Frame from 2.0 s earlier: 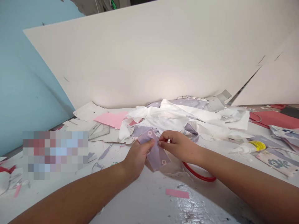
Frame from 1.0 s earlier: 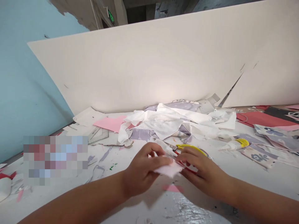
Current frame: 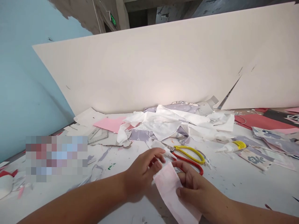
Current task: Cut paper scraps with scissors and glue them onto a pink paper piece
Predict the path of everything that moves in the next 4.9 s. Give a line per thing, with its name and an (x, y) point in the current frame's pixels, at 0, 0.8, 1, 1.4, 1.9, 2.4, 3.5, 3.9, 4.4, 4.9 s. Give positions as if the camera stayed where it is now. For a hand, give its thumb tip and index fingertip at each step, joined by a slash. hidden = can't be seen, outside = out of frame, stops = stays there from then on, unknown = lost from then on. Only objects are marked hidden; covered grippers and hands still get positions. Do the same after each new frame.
pink paper piece with purple floral backing: (174, 193) (160, 181) (161, 176) stops
purple floral scrap: (140, 136) (140, 136) (140, 136) (140, 136) (140, 136) (140, 136) (140, 132) (164, 163) (161, 171) (159, 170)
left hand: (160, 163)/(166, 155) (145, 169)/(145, 161) (145, 168)/(145, 164) (134, 133)/(136, 132) (134, 131)/(135, 129) (136, 128)/(137, 130) (140, 127)/(137, 132) (165, 152)/(161, 156) (159, 167)/(154, 163) (145, 149)/(150, 160)
right hand: (174, 192)/(169, 166) (176, 173)/(173, 159) (178, 165)/(177, 155) (180, 166)/(176, 160) (180, 173)/(175, 168) (180, 174)/(174, 169) (181, 178)/(174, 171) (182, 168)/(175, 153) (169, 169)/(171, 168) (167, 168)/(168, 166)

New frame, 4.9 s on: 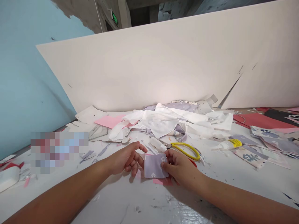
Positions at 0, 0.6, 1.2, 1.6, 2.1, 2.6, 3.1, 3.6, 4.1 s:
purple floral scrap: (156, 166) (151, 169) (152, 168) (151, 168) (151, 170) (152, 170) (152, 166) (147, 162) (145, 161)
left hand: (141, 144)/(146, 155) (143, 161)/(141, 158) (143, 162)/(141, 160) (143, 161)/(141, 160) (143, 163)/(141, 160) (142, 165)/(141, 161) (143, 164)/(141, 161) (140, 155)/(136, 159) (141, 156)/(136, 163)
right hand: (161, 163)/(163, 161) (164, 166)/(163, 161) (165, 167)/(164, 159) (165, 167)/(165, 161) (165, 168)/(165, 163) (166, 171)/(165, 166) (167, 161)/(165, 156) (160, 152)/(154, 154) (153, 149)/(148, 150)

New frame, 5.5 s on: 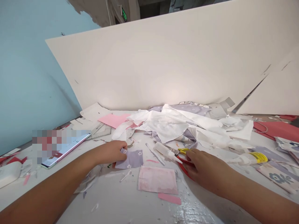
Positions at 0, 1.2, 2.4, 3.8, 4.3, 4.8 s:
scissors with red and yellow handles: (183, 155) (201, 143) (208, 157) (202, 160) stops
large white tissue sheet: (127, 126) (130, 119) (159, 125) (157, 127) (157, 126) (155, 128)
left hand: (125, 155)/(125, 155) (120, 113)/(119, 113) (162, 143)/(171, 132) (160, 147)/(175, 137) (157, 146)/(175, 133) (139, 134)/(146, 137)
right hand: (187, 163)/(192, 169) (198, 150)/(206, 155) (210, 167)/(219, 171) (203, 168)/(215, 175) (203, 167)/(216, 174) (199, 169)/(208, 176)

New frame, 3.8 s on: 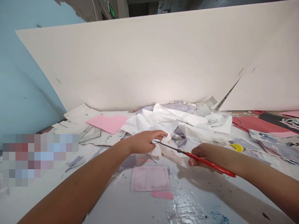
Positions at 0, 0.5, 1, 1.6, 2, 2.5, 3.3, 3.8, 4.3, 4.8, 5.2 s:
scissors with red and yellow handles: (191, 155) (192, 155) (191, 154) (151, 180) (154, 172) (150, 179) (129, 185) (127, 179) (127, 175) stops
large white tissue sheet: (149, 127) (148, 125) (146, 128) (137, 131) (136, 132) (134, 131) (134, 128) stops
left hand: (152, 146)/(166, 135) (149, 145)/(166, 131) (131, 135)/(137, 137) (120, 140)/(118, 139) (119, 143)/(116, 134) (118, 138)/(116, 138) (120, 133)/(114, 138) (119, 134)/(112, 139) (116, 134)/(111, 138) stops
right hand: (192, 162)/(202, 167) (192, 161)/(203, 166) (188, 163)/(196, 169) (148, 153)/(141, 203) (150, 148)/(141, 186) (144, 161)/(140, 193) (131, 161)/(113, 193) (128, 156)/(113, 187) (131, 152)/(115, 182) (131, 154)/(116, 180) (130, 157)/(120, 183)

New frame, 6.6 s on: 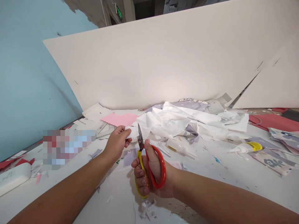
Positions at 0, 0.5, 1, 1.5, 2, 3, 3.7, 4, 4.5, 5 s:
scissors with red and yellow handles: (146, 156) (146, 154) (146, 156) (166, 138) (178, 144) (178, 155) (180, 148) (177, 154) (179, 150) (179, 150)
small white tissue piece: hidden hidden (132, 134) (135, 134) (163, 169) (159, 167) (156, 160) (155, 151) (159, 164) (160, 161)
left hand: (132, 130)/(128, 133) (131, 130)/(127, 133) (131, 130)/(127, 133) (133, 131)/(131, 133) (160, 163)/(155, 165) (151, 163)/(145, 169) (150, 155)/(145, 162) (148, 146)/(144, 155) (159, 165)/(156, 173) (159, 159)/(153, 165)
right hand: (148, 139)/(136, 163) (147, 141)/(140, 163) (146, 142)/(141, 166) (155, 131)/(159, 152) (173, 167)/(177, 161) (181, 160)/(187, 163) (179, 149)/(189, 155) (184, 156)/(184, 155) (162, 166)/(160, 166) (163, 159)/(165, 161)

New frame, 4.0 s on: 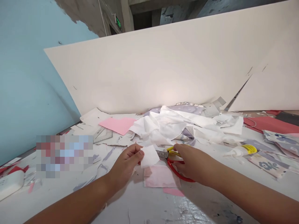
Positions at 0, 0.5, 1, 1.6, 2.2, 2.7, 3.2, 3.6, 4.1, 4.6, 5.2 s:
small white tissue piece: (149, 156) (153, 169) (155, 166) (156, 166) (156, 164) (155, 165) (157, 164) (156, 162) (157, 164) (157, 166) (158, 172)
left hand: (143, 150)/(139, 160) (153, 170)/(150, 178) (153, 164)/(148, 171) (155, 166)/(149, 168) (155, 168)/(151, 165) (157, 166)/(154, 167) (158, 168)/(154, 167) (158, 166)/(153, 167) (158, 166)/(154, 167) (161, 170)/(154, 171) (155, 174)/(154, 170)
right hand: (179, 160)/(179, 160) (156, 172)/(155, 172) (157, 164)/(160, 166) (158, 162)/(160, 167) (160, 161)/(159, 158) (158, 162)/(159, 165) (160, 158)/(164, 168) (159, 161)/(158, 158) (160, 160)/(163, 168) (158, 167)/(158, 167) (162, 170)/(163, 172)

